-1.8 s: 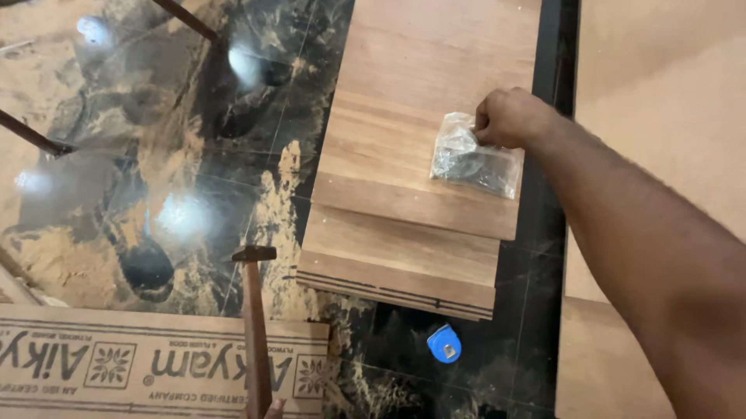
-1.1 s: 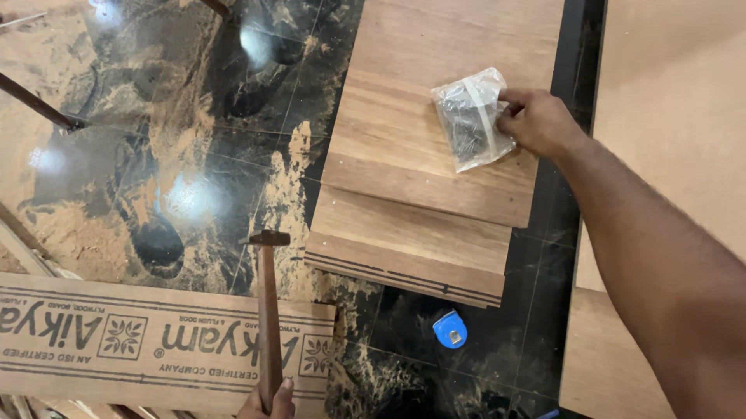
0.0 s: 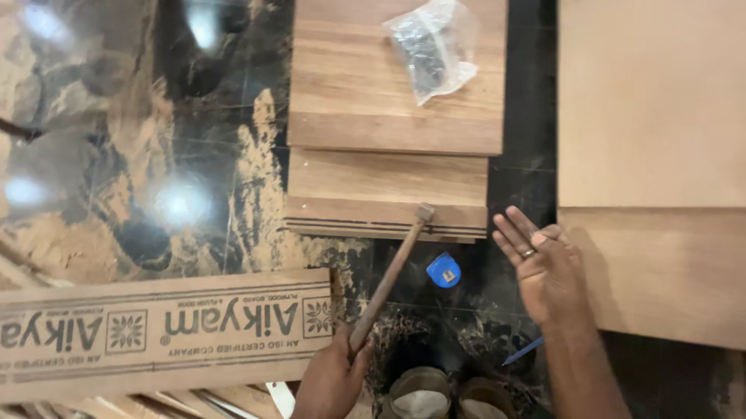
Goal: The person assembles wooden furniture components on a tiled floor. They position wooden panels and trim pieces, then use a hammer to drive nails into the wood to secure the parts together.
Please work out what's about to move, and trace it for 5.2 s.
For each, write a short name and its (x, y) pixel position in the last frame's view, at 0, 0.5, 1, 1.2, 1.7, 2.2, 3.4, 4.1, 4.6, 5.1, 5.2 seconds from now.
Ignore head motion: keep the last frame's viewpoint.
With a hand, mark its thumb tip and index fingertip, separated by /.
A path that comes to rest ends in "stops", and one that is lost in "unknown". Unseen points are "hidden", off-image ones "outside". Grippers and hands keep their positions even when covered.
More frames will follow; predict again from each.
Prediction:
wooden-handled hammer: (387, 283) (433, 259) (400, 253) (403, 256) (417, 264) (422, 280) (408, 272) (395, 240) (309, 369) (414, 283) (433, 261)
small steel nail: hidden hidden hidden (409, 321) (498, 224) (493, 216) hidden hidden hidden hidden hidden
left hand: (368, 344)/(354, 334) (420, 340)/(407, 334) (413, 333)/(410, 334) (415, 332)/(411, 335) (407, 343)/(393, 320) (405, 350)/(389, 345) (390, 357)/(376, 339) (381, 333)/(361, 327) (393, 339)/(378, 318) (379, 339)/(362, 324) (385, 331)/(365, 325)
right hand: (535, 234)/(540, 235) (491, 286)/(487, 287) (426, 323)/(418, 306) (422, 323)/(412, 318) (498, 228)/(501, 220) (492, 218)/(498, 209) (508, 241)/(510, 218) (507, 238)/(507, 219) (500, 237)/(508, 222) (497, 239)/(506, 230) (498, 239)/(507, 230)

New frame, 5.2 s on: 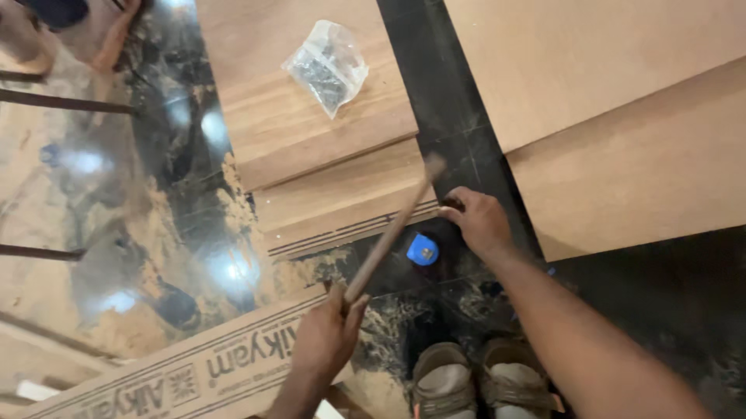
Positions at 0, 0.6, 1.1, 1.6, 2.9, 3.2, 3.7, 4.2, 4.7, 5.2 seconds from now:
wooden-handled hammer: (387, 239) (264, 365) (375, 253) (344, 250) (273, 286) (254, 290) (267, 287) (272, 288) (275, 283) (281, 273)
clear plastic bag of nails: (326, 68) (326, 68) (326, 68) (326, 68) (326, 68) (326, 68) (305, 79) (291, 90) (276, 141) (276, 141)
small steel nail: hidden hidden hidden hidden hidden hidden hidden hidden (347, 62) (304, 301)
left hand: (354, 309)/(339, 307) (346, 322)/(337, 310) (356, 310)/(339, 309) (344, 312)/(328, 310) (302, 337)/(305, 345) (288, 337)/(288, 340) (291, 333)/(288, 332) (290, 333)/(288, 336) (290, 331)/(286, 332) (305, 318)/(304, 315)
right hand: (438, 205)/(448, 195) (441, 211)/(451, 196) (444, 212)/(459, 193) (445, 217)/(464, 193) (340, 265)/(338, 213) (333, 254)/(331, 216) (359, 63)/(350, 51) (364, 65)/(361, 59) (360, 59)/(362, 56) (310, 289)/(312, 283)

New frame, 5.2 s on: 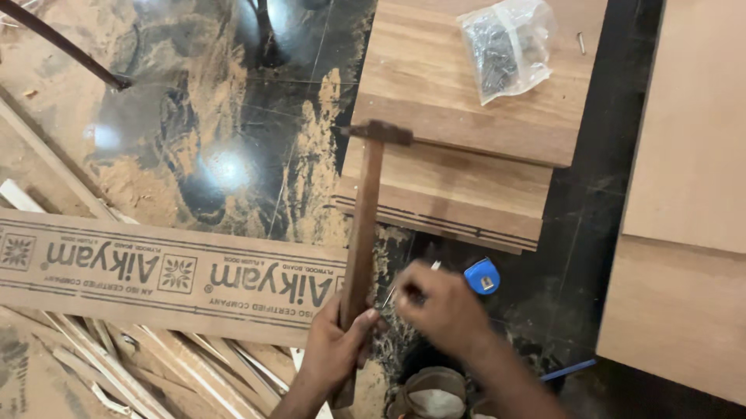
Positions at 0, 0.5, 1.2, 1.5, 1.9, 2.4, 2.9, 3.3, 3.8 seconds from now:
wooden-handled hammer: (361, 250) (346, 253) (348, 271) (357, 274) (375, 288) (368, 284) (368, 282) (384, 282) (379, 279)
small steel nail: (389, 296) (384, 315) (460, 259) (457, 249) (453, 234) (447, 214) (444, 216) stops
left hand: (372, 312)/(368, 306) (380, 311)/(366, 301) (361, 321)/(354, 325) (364, 327)/(355, 331) (358, 354)/(343, 345) (355, 364)/(342, 343) (358, 358)/(342, 344) (362, 360)/(348, 349) (354, 363)/(343, 343)
right hand: (402, 286)/(405, 279) (386, 324)/(379, 317) (472, 281)/(473, 271) (459, 277)/(458, 269) (462, 263)/(461, 256) (450, 216)/(448, 207) (451, 221)/(445, 212) (445, 224)/(447, 217) (454, 231)/(465, 204)

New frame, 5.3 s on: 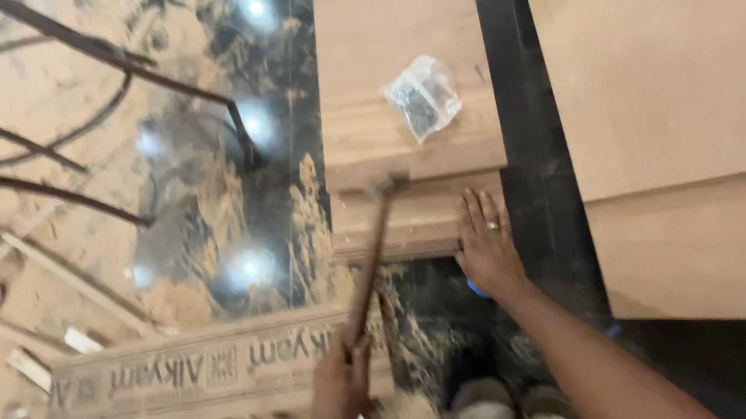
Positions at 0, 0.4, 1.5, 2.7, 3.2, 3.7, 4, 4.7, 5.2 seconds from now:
wooden-handled hammer: (371, 265) (402, 262) (357, 281) (261, 230) (274, 237) stops
clear plastic bag of nails: (423, 98) (423, 98) (423, 98) (423, 98) (423, 98) (391, 55) (384, 53) (389, 81) (502, 221)
small steel nail: (445, 72) (445, 72) (445, 72) (445, 72) (445, 72) (445, 72) (400, 35) hidden hidden
left hand: (363, 345)/(356, 337) (371, 346)/(359, 346) (367, 349)/(356, 348) (299, 261)/(270, 241) (402, 198)/(379, 168) (437, 100)/(410, 55) (425, 96)/(401, 61) (417, 96)/(413, 77) (460, 239)/(461, 222)
right hand: (455, 254)/(462, 201) (459, 255)/(463, 205) (463, 259)/(467, 207) (482, 279)/(492, 256) (516, 183)/(512, 184) (487, 109)/(488, 108) (465, 62)/(472, 59) (450, 92)/(460, 80) (542, 214)/(546, 200)

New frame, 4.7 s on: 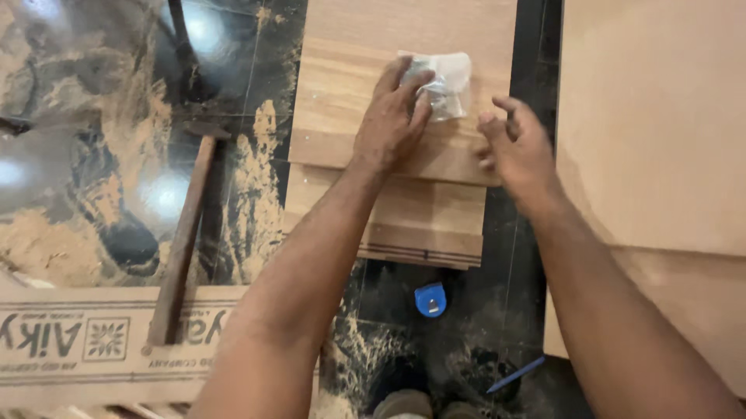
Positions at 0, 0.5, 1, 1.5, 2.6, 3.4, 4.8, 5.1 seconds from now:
clear plastic bag of nails: (438, 85) (567, 367) outside outside stops
blue pen: (516, 374) (516, 374) (516, 374) (516, 374) (501, 270) (481, 272) (488, 332) (500, 303)
left hand: (426, 99)/(426, 69) (456, 329)/(458, 299) (423, 362)/(423, 341) (404, 349)/(403, 330) (295, 285)/(278, 242) (278, 274)/(260, 254) (282, 277)/(267, 254) (281, 276)/(267, 253)
right hand: (482, 111)/(493, 95) (553, 299)/(557, 279) (559, 341)/(583, 308) (534, 337)/(522, 307) (507, 320)/(505, 275) (506, 300)/(489, 296) (499, 372)/(494, 356) (592, 367)/(588, 361)

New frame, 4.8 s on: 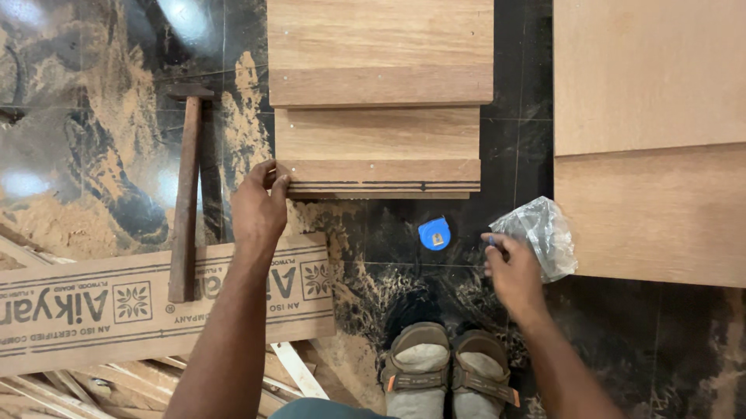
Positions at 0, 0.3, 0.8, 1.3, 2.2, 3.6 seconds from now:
blue pen: (494, 242) (501, 213) hidden hidden hidden hidden
plywood panel with plain trim strip: (380, 48) (380, 48) (380, 48) (380, 48) (352, 44) (355, 48)
left hand: (284, 177)/(270, 162) (283, 176)/(270, 162) (287, 174)/(274, 159) (292, 171)/(280, 156) (298, 105)/(270, 89) (321, 174)/(266, 126)
right hand: (488, 246)/(484, 235) (563, 216)/(561, 214) (555, 169)/(557, 167) (545, 176)/(547, 172) (466, 110)/(465, 115) (411, 240)/(414, 215)

